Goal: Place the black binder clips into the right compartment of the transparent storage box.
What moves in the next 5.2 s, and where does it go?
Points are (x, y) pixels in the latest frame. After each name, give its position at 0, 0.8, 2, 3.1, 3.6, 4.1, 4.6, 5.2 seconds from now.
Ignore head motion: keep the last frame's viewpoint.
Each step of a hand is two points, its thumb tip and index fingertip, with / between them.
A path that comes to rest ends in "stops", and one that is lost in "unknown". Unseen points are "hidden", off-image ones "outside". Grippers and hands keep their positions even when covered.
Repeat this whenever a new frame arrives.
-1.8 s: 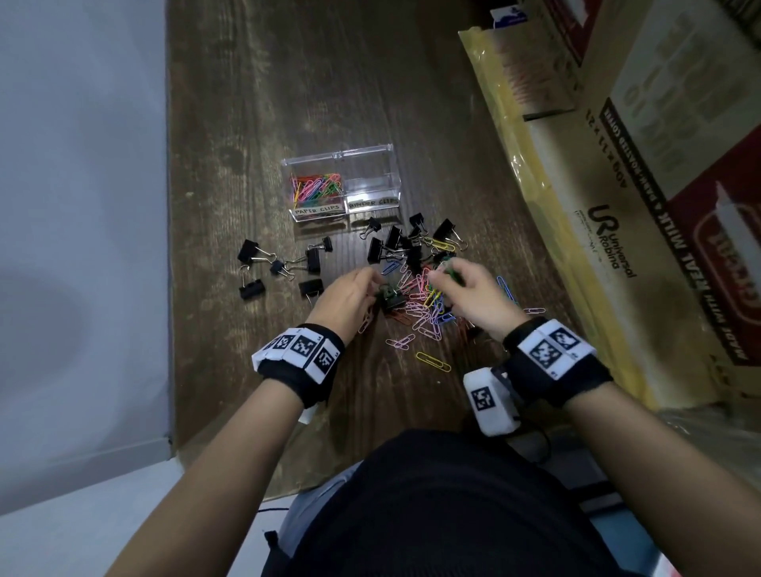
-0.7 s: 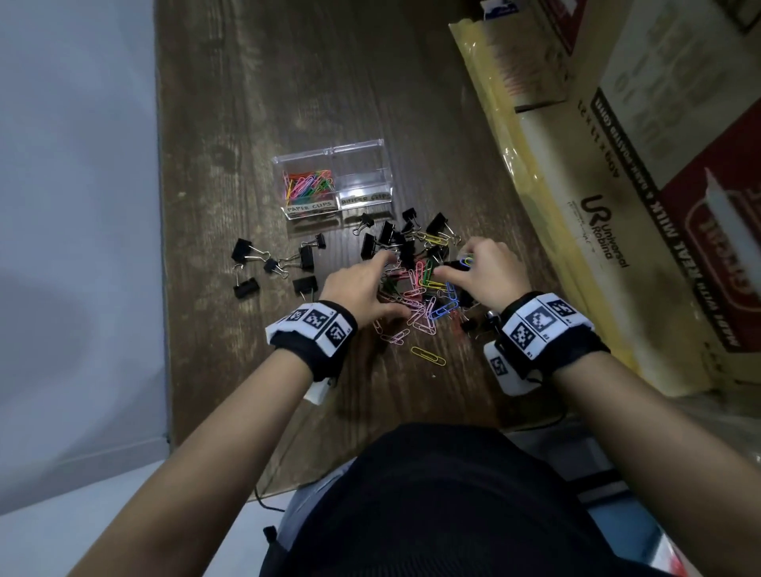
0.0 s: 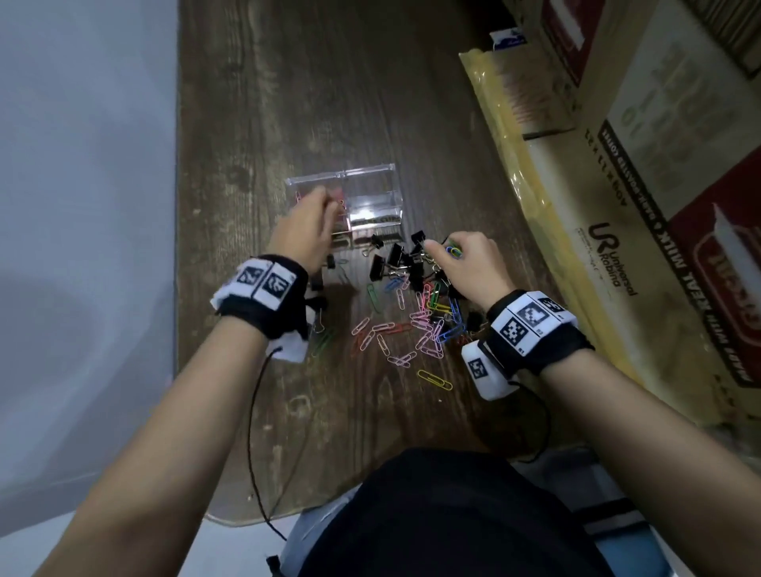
large yellow paper clip: (435, 379) (435, 379) (435, 379) (435, 379) (435, 379) (435, 379) (429, 353) hidden
left hand: (338, 201)/(336, 206) (289, 259)/(297, 250) (275, 233)/(276, 228) (360, 313)/(354, 308) (391, 365)/(368, 342) (385, 363)/(378, 348) (373, 348)/(377, 340) (317, 213)/(328, 231)
right hand: (425, 240)/(453, 267) (306, 185)/(297, 182) (369, 334)/(354, 322) (401, 379)/(395, 323) (397, 350)/(399, 345) (429, 349)/(440, 361) (424, 358)/(429, 356) (393, 340)/(404, 341)

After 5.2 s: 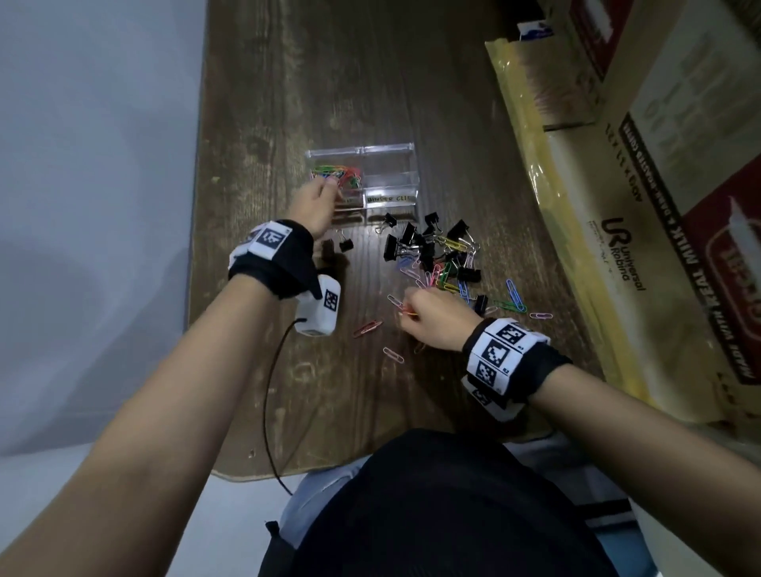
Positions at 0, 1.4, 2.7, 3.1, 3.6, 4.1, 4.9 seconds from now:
bunch of colored paper clips: (435, 276) (435, 276) (435, 276) (435, 276) (437, 274) (437, 271) (335, 177)
left hand: (335, 182)/(344, 201) (376, 329)/(372, 320) (400, 295)/(394, 290) (401, 291)/(399, 289) (441, 277)/(423, 273) (440, 280)/(433, 275) (295, 154)/(310, 139)
right hand: (400, 314)/(411, 315) (417, 345)/(419, 339) (473, 313)/(473, 312) (452, 314)/(461, 312) (445, 323)/(462, 327) (446, 323)/(455, 327) (345, 146)/(330, 142)

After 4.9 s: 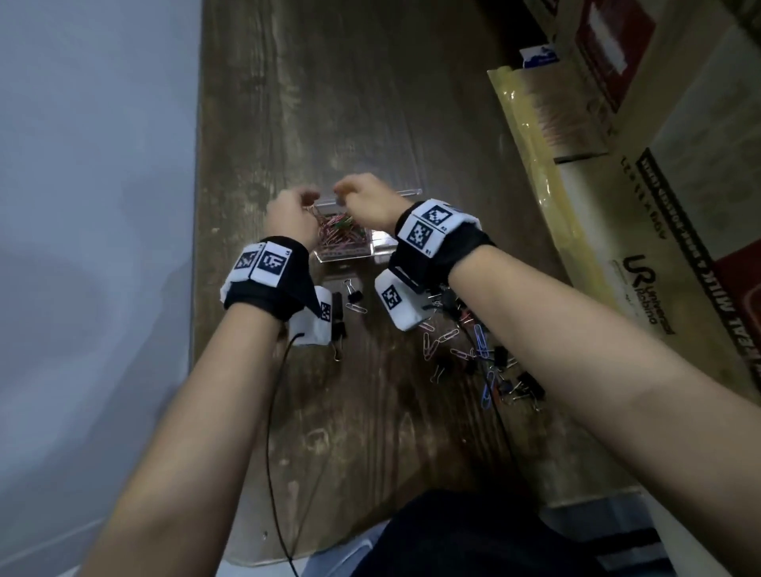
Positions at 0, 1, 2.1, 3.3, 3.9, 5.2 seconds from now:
left hand: (299, 212)/(314, 193) (357, 303)/(364, 291) (438, 309)/(430, 290) (423, 319)/(420, 310) (395, 309)/(400, 312) (439, 339)/(428, 332)
right hand: (351, 202)/(335, 196) (397, 320)/(395, 313) (473, 285)/(476, 284) (503, 306)/(509, 308) (498, 312)/(505, 311) (464, 316)/(451, 301)

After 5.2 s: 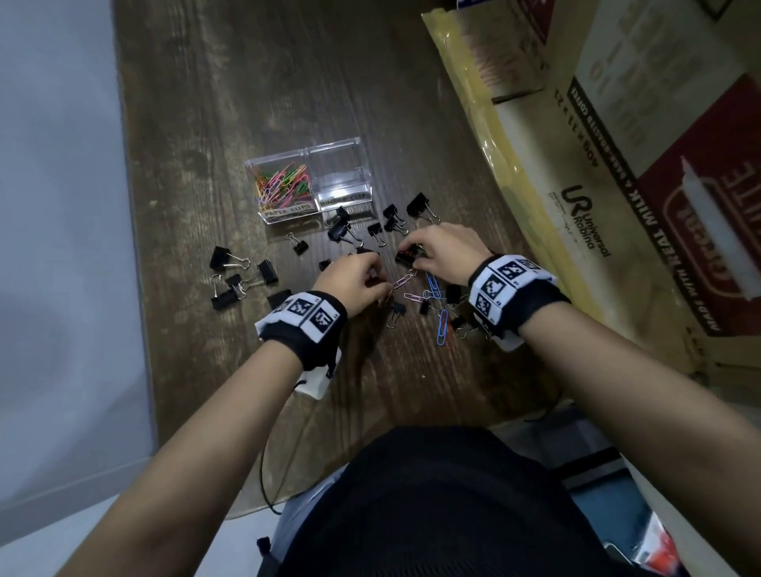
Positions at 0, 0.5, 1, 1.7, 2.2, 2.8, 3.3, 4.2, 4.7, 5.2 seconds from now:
large blue paper clip: (486, 280) (486, 280) (486, 280) (486, 280) (486, 280) (486, 280) (486, 280) (538, 271) (527, 285) (498, 265)
left hand: (392, 284)/(381, 279) (381, 292)/(365, 271) (371, 277)/(365, 286) (244, 140)/(253, 141) (344, 241)/(354, 234) (381, 299)/(367, 294) (395, 258)/(398, 262) (401, 269)/(398, 262) (440, 261)/(442, 257) (420, 270)/(416, 265)
right hand: (414, 259)/(400, 247) (426, 262)/(429, 259) (403, 255)/(402, 253) (266, 132)/(278, 157) (454, 211)/(440, 215) (419, 290)/(417, 288) (512, 254)/(508, 255) (534, 263)/(530, 252) (508, 292)/(520, 296) (465, 268)/(487, 278)

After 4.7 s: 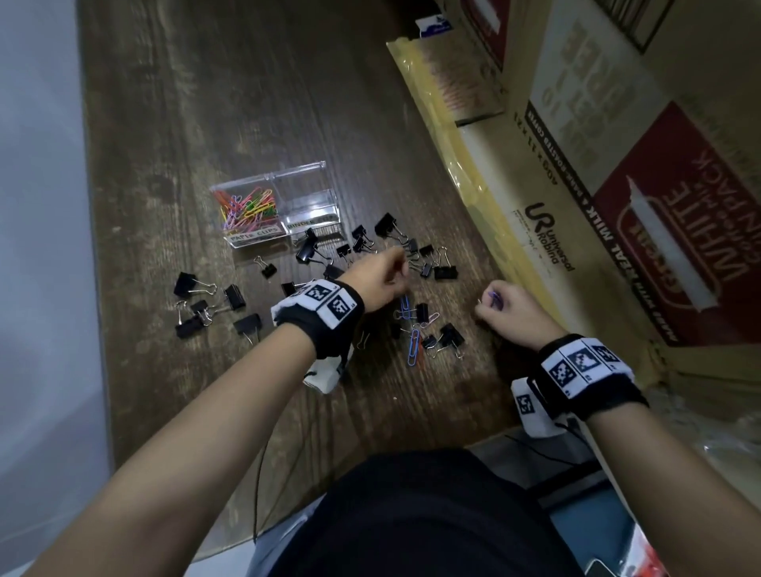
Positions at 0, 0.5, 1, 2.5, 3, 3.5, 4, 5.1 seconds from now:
large blue paper clip: (496, 301) (465, 282) (443, 299) (421, 333) (399, 325) hidden hidden hidden
left hand: (408, 281)/(409, 277) (389, 290)/(385, 285) (416, 306)/(410, 322) (372, 316)/(367, 325) (245, 252)/(257, 232) (236, 194)/(249, 183) (247, 234)/(193, 183) (293, 303)/(282, 287)
right hand: (477, 309)/(487, 313) (432, 287)/(453, 296) (428, 322)/(431, 316) (400, 339)/(403, 328) (376, 330)/(390, 334) (281, 190)/(284, 189) (233, 189)/(222, 195) (306, 263)/(308, 239)

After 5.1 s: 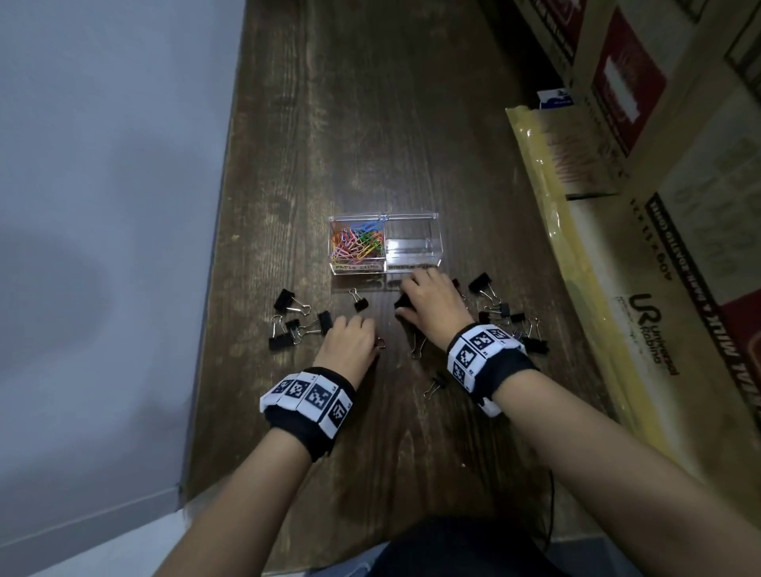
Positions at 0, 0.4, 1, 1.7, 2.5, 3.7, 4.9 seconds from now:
black binder clip: (325, 321) (325, 321) (325, 321) (325, 321) (325, 321) (396, 227) hidden
large black binder clip: (426, 331) (426, 331) (419, 336) (460, 245) hidden hidden hidden
left hand: (378, 341)/(370, 323) (357, 287)/(355, 293) (368, 316)/(357, 307) (440, 237)/(421, 217) (300, 346)/(279, 314) (314, 326)/(289, 322) (306, 309)/(290, 285)
right hand: (398, 306)/(403, 282) (419, 295)/(423, 290) (407, 332)/(426, 320) (442, 248)/(458, 256) (322, 298)/(322, 289) (383, 230)/(399, 227) (422, 298)/(434, 294)

